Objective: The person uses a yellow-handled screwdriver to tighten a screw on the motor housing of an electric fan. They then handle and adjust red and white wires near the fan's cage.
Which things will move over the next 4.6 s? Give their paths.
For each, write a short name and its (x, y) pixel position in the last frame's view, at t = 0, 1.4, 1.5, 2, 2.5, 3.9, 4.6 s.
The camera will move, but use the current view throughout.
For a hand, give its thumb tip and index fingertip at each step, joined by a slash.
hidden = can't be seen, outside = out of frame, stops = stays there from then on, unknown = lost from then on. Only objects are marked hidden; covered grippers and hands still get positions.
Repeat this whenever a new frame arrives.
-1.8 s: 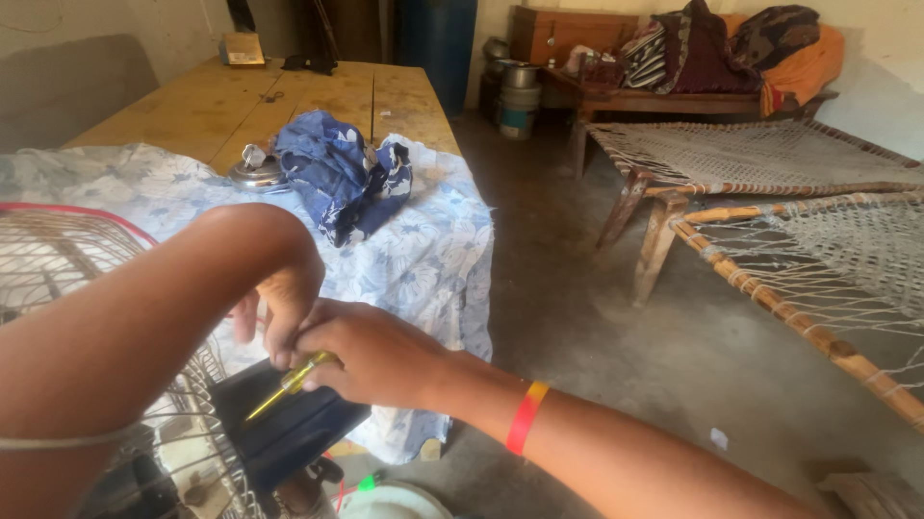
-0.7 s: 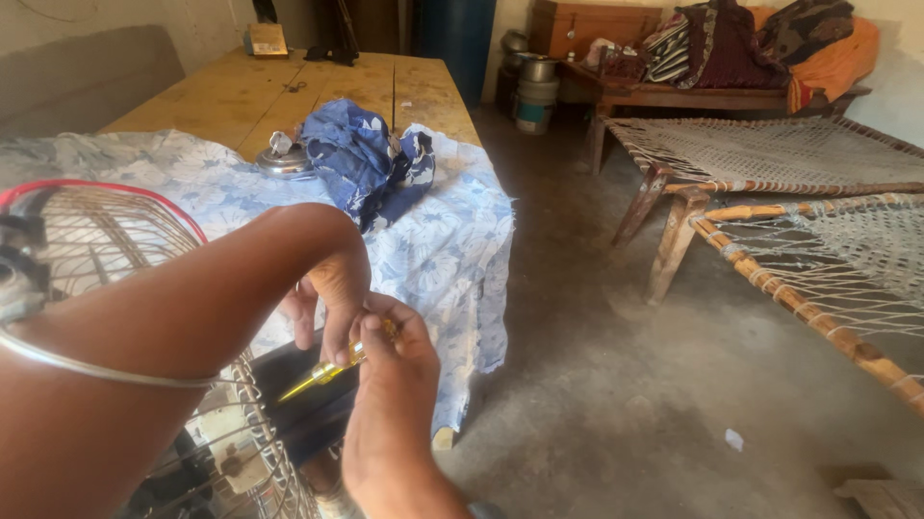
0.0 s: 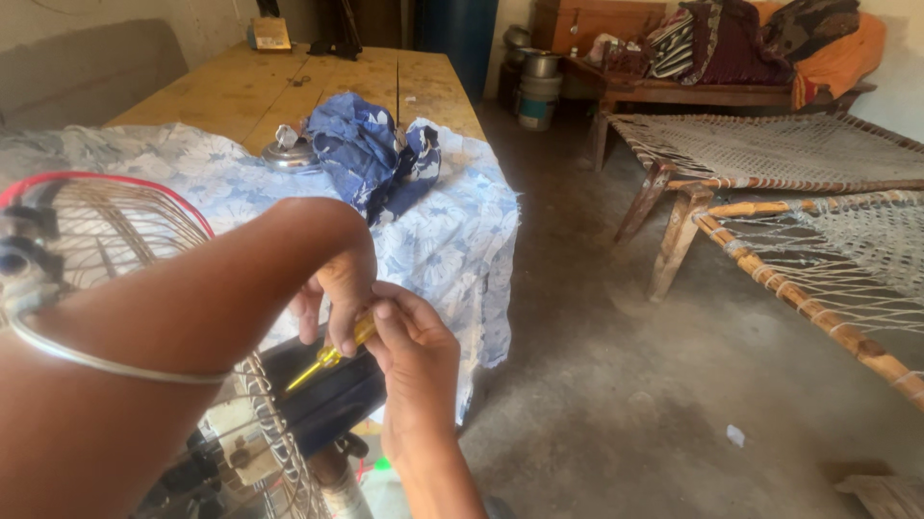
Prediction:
left hand: (345, 358)/(336, 342) (340, 362)/(352, 363) (337, 359)/(354, 360) (350, 360)/(355, 361) (346, 359)/(359, 360) (351, 357)/(376, 363) (358, 356)/(375, 356)
right hand: (380, 305)/(368, 293) (376, 312)/(381, 310) (376, 310)/(382, 313) (378, 318)/(386, 315) (382, 320)/(376, 302) (376, 321)/(377, 313) (384, 321)/(376, 314)

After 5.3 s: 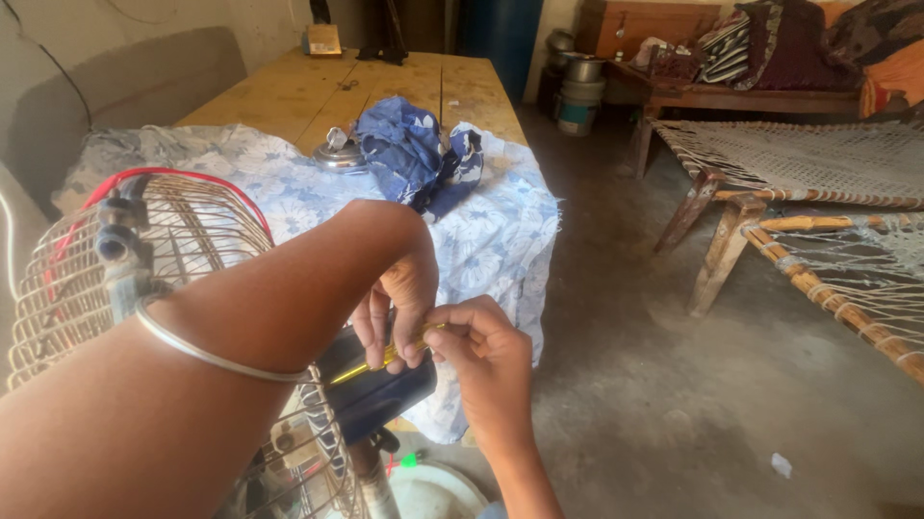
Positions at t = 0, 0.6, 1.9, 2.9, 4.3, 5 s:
left hand: (402, 358)/(411, 362) (400, 348)/(413, 354) (409, 349)/(417, 350) (423, 359)/(417, 359) (413, 358)/(418, 364) (411, 355)/(416, 364)
right hand: (430, 333)/(428, 323) (439, 325)/(433, 312) (442, 320)/(434, 309) (443, 319)/(442, 329) (437, 318)/(440, 335) (437, 317)/(444, 338)

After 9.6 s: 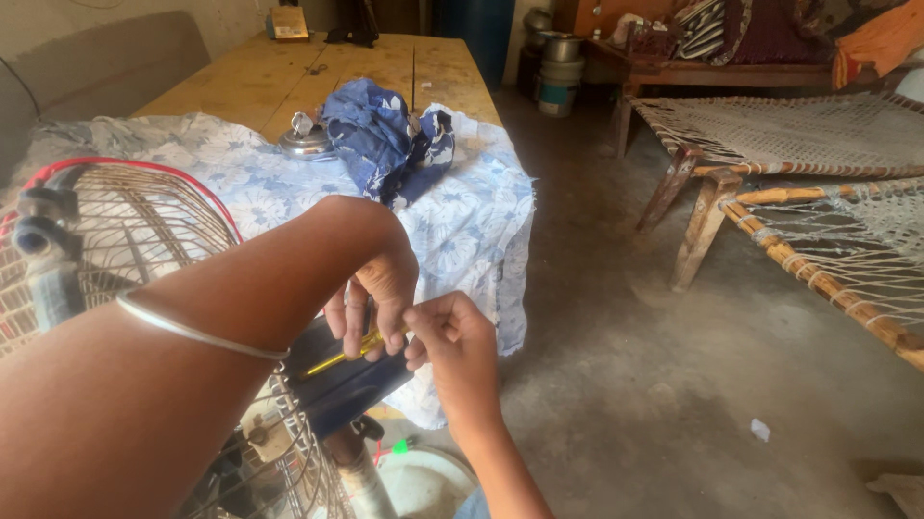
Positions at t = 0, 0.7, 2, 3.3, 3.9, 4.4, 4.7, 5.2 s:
right hand: (409, 310)/(413, 318) (406, 302)/(411, 307) (401, 299)/(411, 313) (405, 310)/(409, 302) (406, 301)/(422, 326) (406, 304)/(404, 305) (395, 307)/(405, 333) (401, 316)/(401, 299)

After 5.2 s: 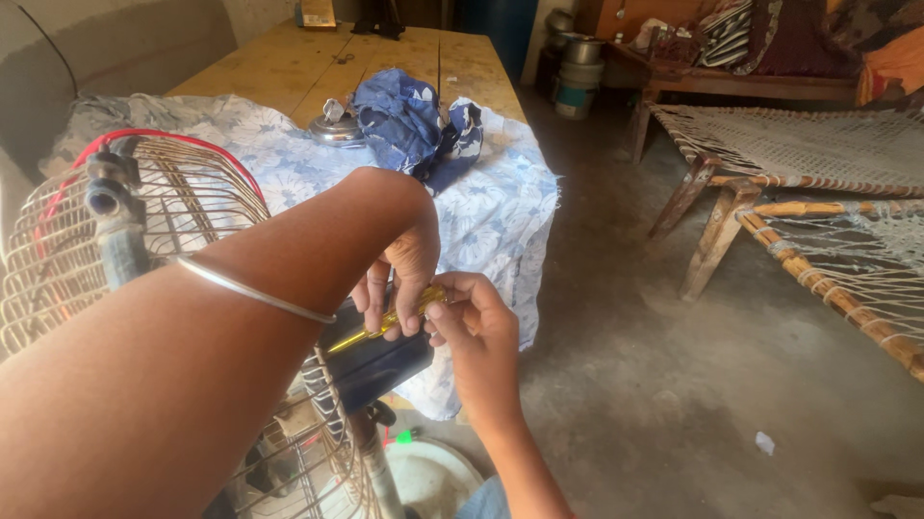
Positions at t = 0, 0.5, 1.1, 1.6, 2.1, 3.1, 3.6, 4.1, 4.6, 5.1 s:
left hand: (406, 332)/(395, 330) (407, 332)/(407, 337) (409, 330)/(414, 341) (416, 335)/(420, 341) (412, 327)/(418, 338) (410, 330)/(418, 337) (412, 330)/(419, 337) (417, 323)/(419, 332) (416, 332)/(419, 336) (410, 331)/(409, 332)
right hand: (430, 304)/(430, 288) (430, 296)/(436, 298) (440, 290)/(448, 316) (442, 295)/(445, 312) (436, 301)/(432, 301) (440, 300)/(442, 309) (443, 308)/(436, 297) (448, 303)/(443, 308) (443, 298)/(445, 313) (434, 302)/(432, 302)

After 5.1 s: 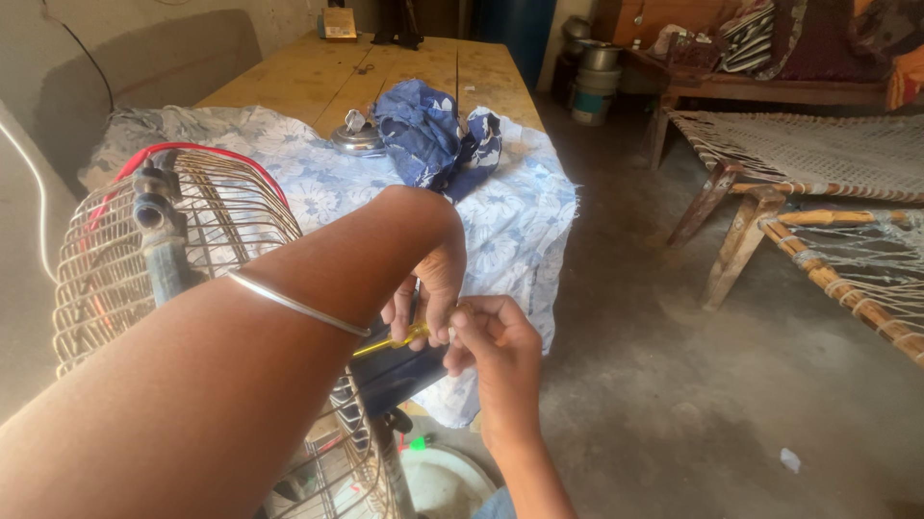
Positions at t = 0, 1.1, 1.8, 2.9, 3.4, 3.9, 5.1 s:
yellow-handled screwdriver: (413, 333) (431, 332) (429, 341) (429, 358) (431, 363) (425, 368) (434, 363)
left hand: (432, 341)/(431, 342) (450, 343)/(451, 350) (464, 329)/(453, 334) (447, 366)/(447, 367) (446, 376)/(442, 382) (439, 382)/(442, 389) (450, 376)/(445, 384)
right hand: (458, 313)/(455, 313) (470, 335)/(476, 312) (473, 341)/(488, 303) (482, 337)/(476, 320) (468, 348)/(465, 327) (472, 350)/(457, 333) (480, 351)/(472, 338)

